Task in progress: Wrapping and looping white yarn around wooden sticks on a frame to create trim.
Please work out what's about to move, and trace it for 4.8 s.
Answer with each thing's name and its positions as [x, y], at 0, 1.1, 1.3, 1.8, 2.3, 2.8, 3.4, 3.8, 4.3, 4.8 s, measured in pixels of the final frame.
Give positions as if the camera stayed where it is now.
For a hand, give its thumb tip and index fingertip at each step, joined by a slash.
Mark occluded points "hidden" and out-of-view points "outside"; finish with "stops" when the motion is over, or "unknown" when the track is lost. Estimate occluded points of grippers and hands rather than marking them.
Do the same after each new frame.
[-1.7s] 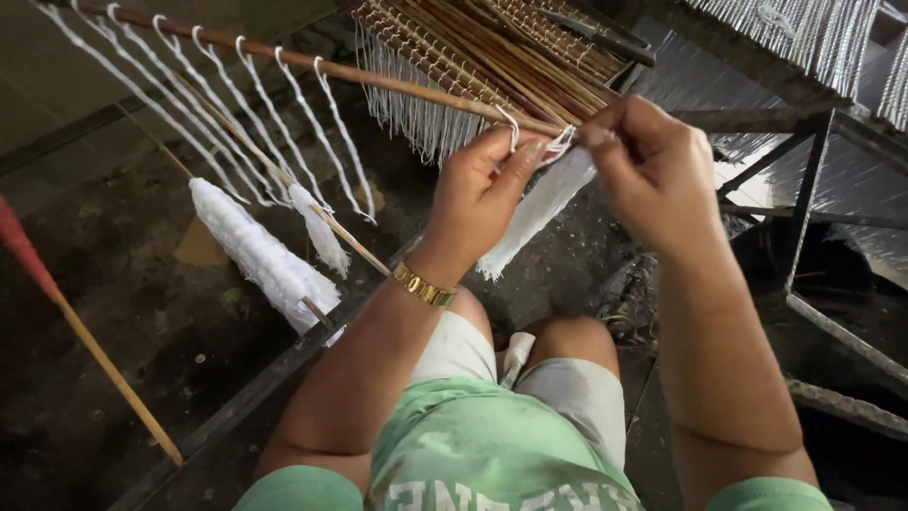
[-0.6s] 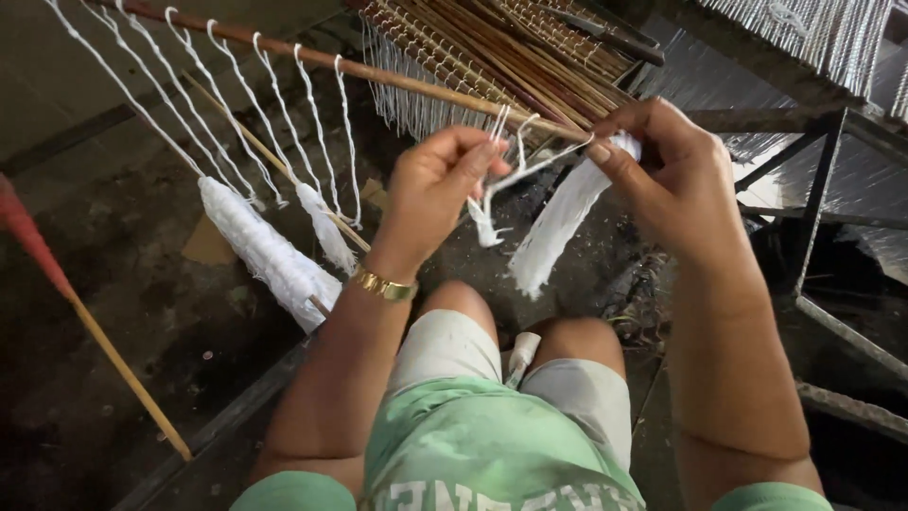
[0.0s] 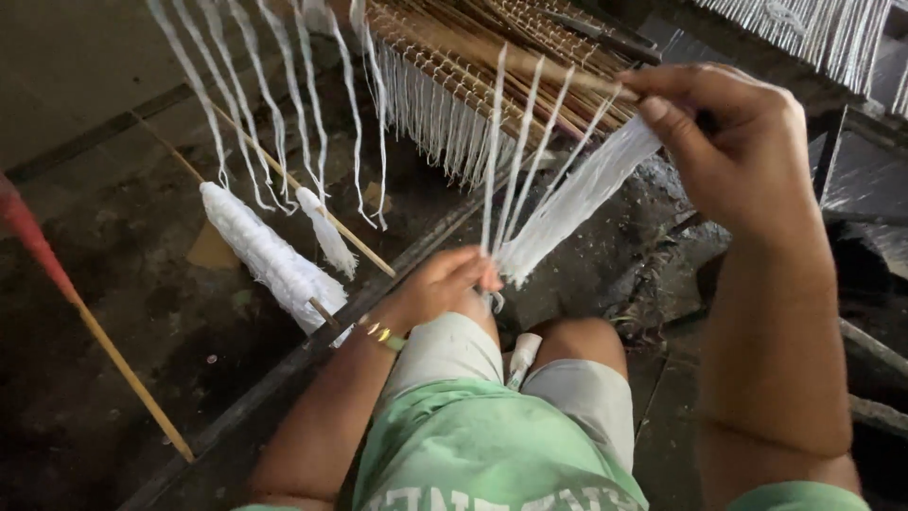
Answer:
wooden stick with hanging white strings: [411, 31] [356, 56] [380, 51] [413, 56] [436, 51] [462, 46] [405, 71] [419, 70] [380, 73] [419, 68]
small bundle of white yarn: [582, 192] [546, 208] [542, 210] [553, 181] [655, 142] [598, 156] [553, 195] [547, 202] [539, 208] [533, 209]
left hand: [484, 261]/[484, 288] [428, 98]/[442, 123] [458, 105]/[467, 136] [366, 80]/[377, 60] [414, 174]/[439, 185] [589, 129]/[588, 126] [533, 151]/[534, 142] [538, 161]/[548, 162] [530, 156]/[534, 158] [533, 164]/[542, 157]
right hand: [642, 100]/[629, 80] [581, 138]/[580, 139] [582, 130]/[582, 136] [594, 121]/[597, 120] outside/[741, 4] [653, 68]/[631, 92] [594, 135]/[585, 131] [563, 145]/[573, 134] [566, 142]/[570, 137] [573, 138]/[571, 132]

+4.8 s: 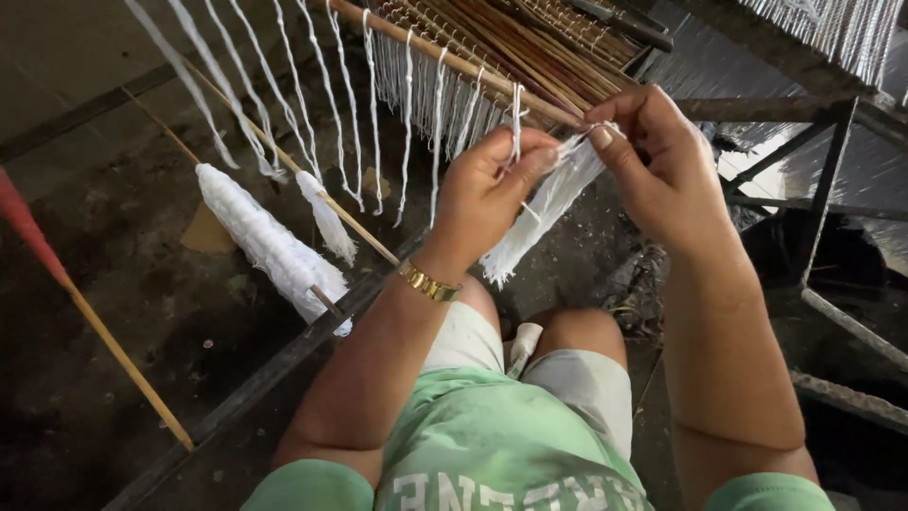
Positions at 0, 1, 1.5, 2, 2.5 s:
wooden stick with hanging white strings: [433, 51] [173, 49] [114, 61] [92, 35] [146, 3]
small bundle of white yarn: [546, 203] [609, 248] [435, 214] [448, 205] [448, 205]
left hand: [550, 156]/[559, 149] [264, 66]/[286, 61] [274, 83]/[305, 80] [347, 80]/[368, 76] [380, 86]/[410, 76]
right hand: [594, 130]/[591, 123] [666, 203]/[661, 193] [418, 166]/[411, 157] [426, 103]/[406, 80] [484, 88]/[449, 57]

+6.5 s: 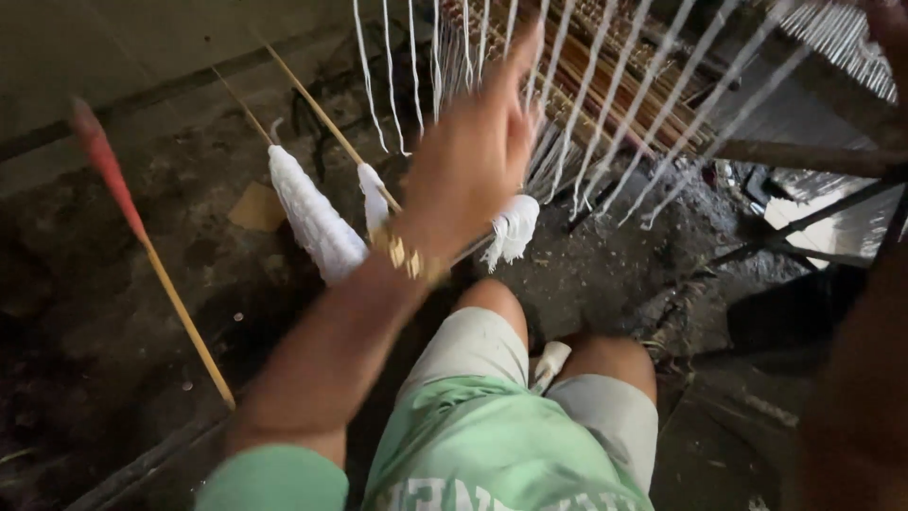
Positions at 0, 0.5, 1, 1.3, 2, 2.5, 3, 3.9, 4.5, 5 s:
wooden stick with hanging white strings: hidden [547, 14] [509, 71] [513, 75] [540, 89] [540, 89] [540, 89] [540, 89] hidden hidden
small bundle of white yarn: [515, 224] [515, 224] [515, 224] [515, 224] [515, 224] [512, 185] [477, 253] [484, 266] [521, 246] [558, 263]
reddish-purple tipped stick: hidden [592, 102] [592, 102] [592, 102] [592, 102] [592, 102] [592, 102] [576, 77] [732, 296] [708, 364]
left hand: [535, 110]/[532, 29] [452, 357]/[463, 352] [431, 358]/[439, 355] [427, 356]/[437, 350] [455, 355]/[466, 351] [466, 241]/[482, 235] [508, 249]/[492, 224] [485, 263]/[480, 228] [516, 224]/[518, 202] [545, 249]/[561, 234]

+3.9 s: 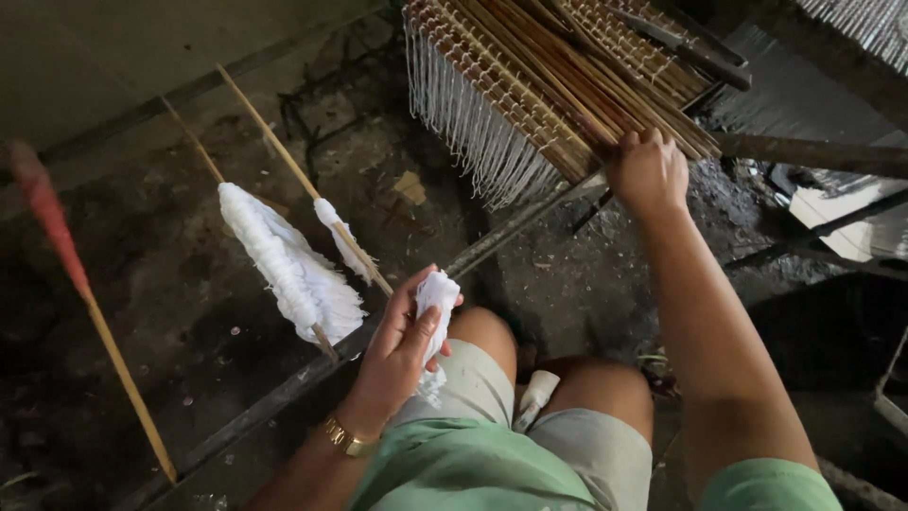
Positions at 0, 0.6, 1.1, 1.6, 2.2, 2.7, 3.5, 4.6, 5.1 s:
small bundle of white yarn: [433, 312] [470, 297] [511, 318] [544, 330] [537, 335] [481, 277] [563, 387] hidden [479, 293]
reddish-purple tipped stick: [546, 85] [691, 373] [658, 458] [707, 472] [650, 397] [608, 365] [514, 257] [553, 193] [572, 210]
knife with dark handle: [688, 50] hidden hidden hidden hidden hidden hidden [683, 41] [658, 166]
left hand: [431, 311]/[429, 269] [459, 272]/[465, 244] [491, 300]/[512, 280] [540, 320]/[542, 287] [544, 308]/[544, 301] [467, 233]/[489, 224] [599, 390]/[603, 381] [473, 307]/[478, 291] [497, 326]/[515, 326]
right hand: [611, 161]/[631, 153] [579, 327]/[603, 332] [562, 354]/[587, 364] [587, 358]/[611, 362] [556, 323]/[556, 331] [645, 416]/[683, 393] [594, 404]/[599, 396] [681, 69]/[698, 43] [765, 89]/[770, 51]

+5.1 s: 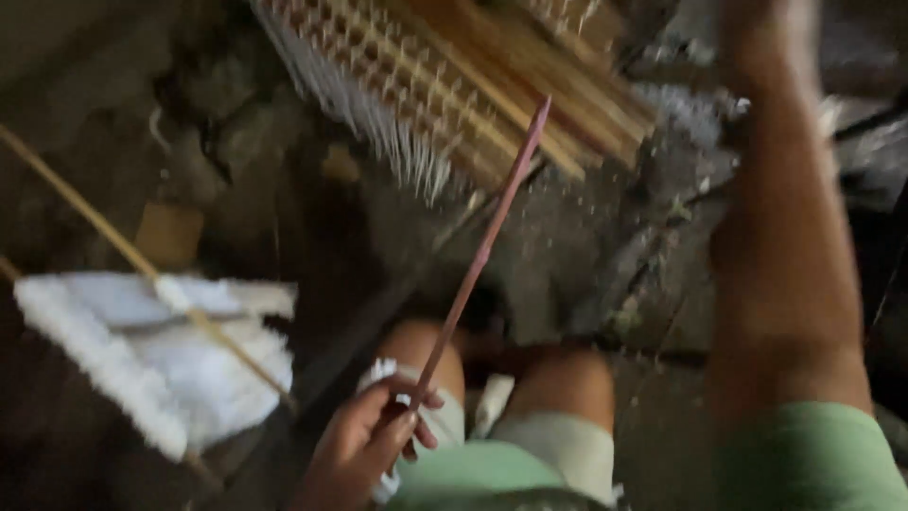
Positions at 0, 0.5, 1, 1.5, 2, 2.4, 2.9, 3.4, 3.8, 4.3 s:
small bundle of white yarn: [380, 383] [409, 418] [399, 431] [399, 422] [401, 425] [404, 432] [410, 429] [409, 436] [405, 423] [408, 419]
reddish-purple tipped stick: [482, 255] [523, 347] [490, 364] [491, 358] [482, 354] [495, 370] [498, 368] [501, 380] [483, 355] [479, 350]
knife with dark handle: [583, 176] [554, 376] [620, 317] [582, 339] [606, 333] [593, 321] [601, 314] [601, 322] [516, 389] [508, 394]
left hand: [411, 415]/[435, 406] [454, 447]/[467, 438] [436, 458]/[447, 433] [437, 449]/[449, 426] [432, 453]/[448, 439] [432, 468]/[451, 461] [441, 469]/[448, 447] [447, 475]/[452, 468] [430, 456]/[442, 442] [428, 452]/[431, 431]
right hand: [721, 26]/outside [594, 439]/[588, 399] [637, 365]/[632, 344] [606, 382]/[600, 354] [616, 373]/[612, 355] [604, 365]/[599, 363] [601, 364]/[613, 358] [612, 360]/[609, 340] [550, 414]/[542, 391] [553, 425]/[541, 415]

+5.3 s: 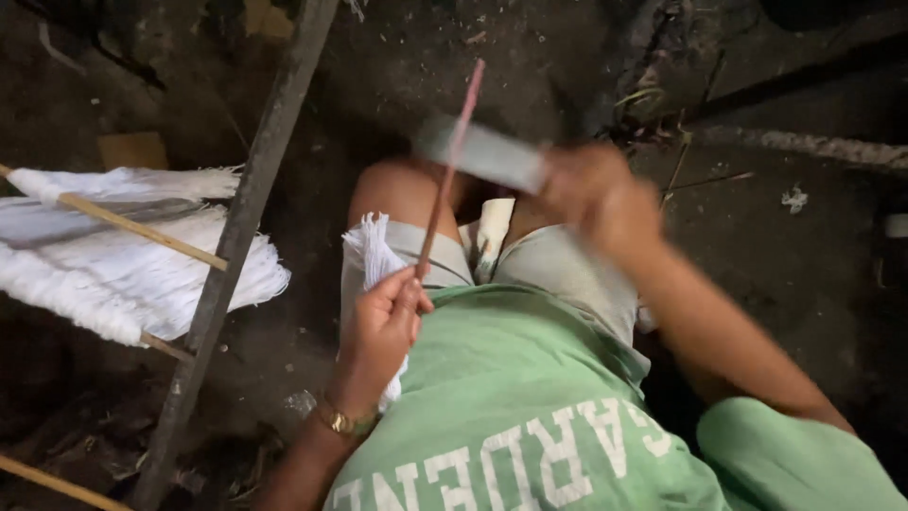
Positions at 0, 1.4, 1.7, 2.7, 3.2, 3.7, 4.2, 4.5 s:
small bundle of white yarn: [377, 258] [376, 255] [374, 257] [372, 246] [374, 249] [370, 237] [372, 236] [359, 237]
reddish-purple tipped stick: [450, 170] [450, 171] [465, 189] [451, 156] [455, 161] [432, 183] [421, 188] [440, 186]
knife with dark handle: [508, 162] [556, 89] [565, 97] [500, 167] [510, 181] outside outside outside
left hand: [413, 289]/[425, 275] [423, 284]/[428, 270] [432, 297]/[435, 285] [418, 272]/[424, 258] [427, 281]/[425, 262] [409, 243]/[417, 255] [412, 240]/[421, 230] [427, 242]/[435, 226]
right hand: [568, 177]/[564, 175] [595, 138]/[584, 114] [606, 150]/[599, 144] [559, 167]/[563, 170] [577, 184]/[574, 166] outside outside outside

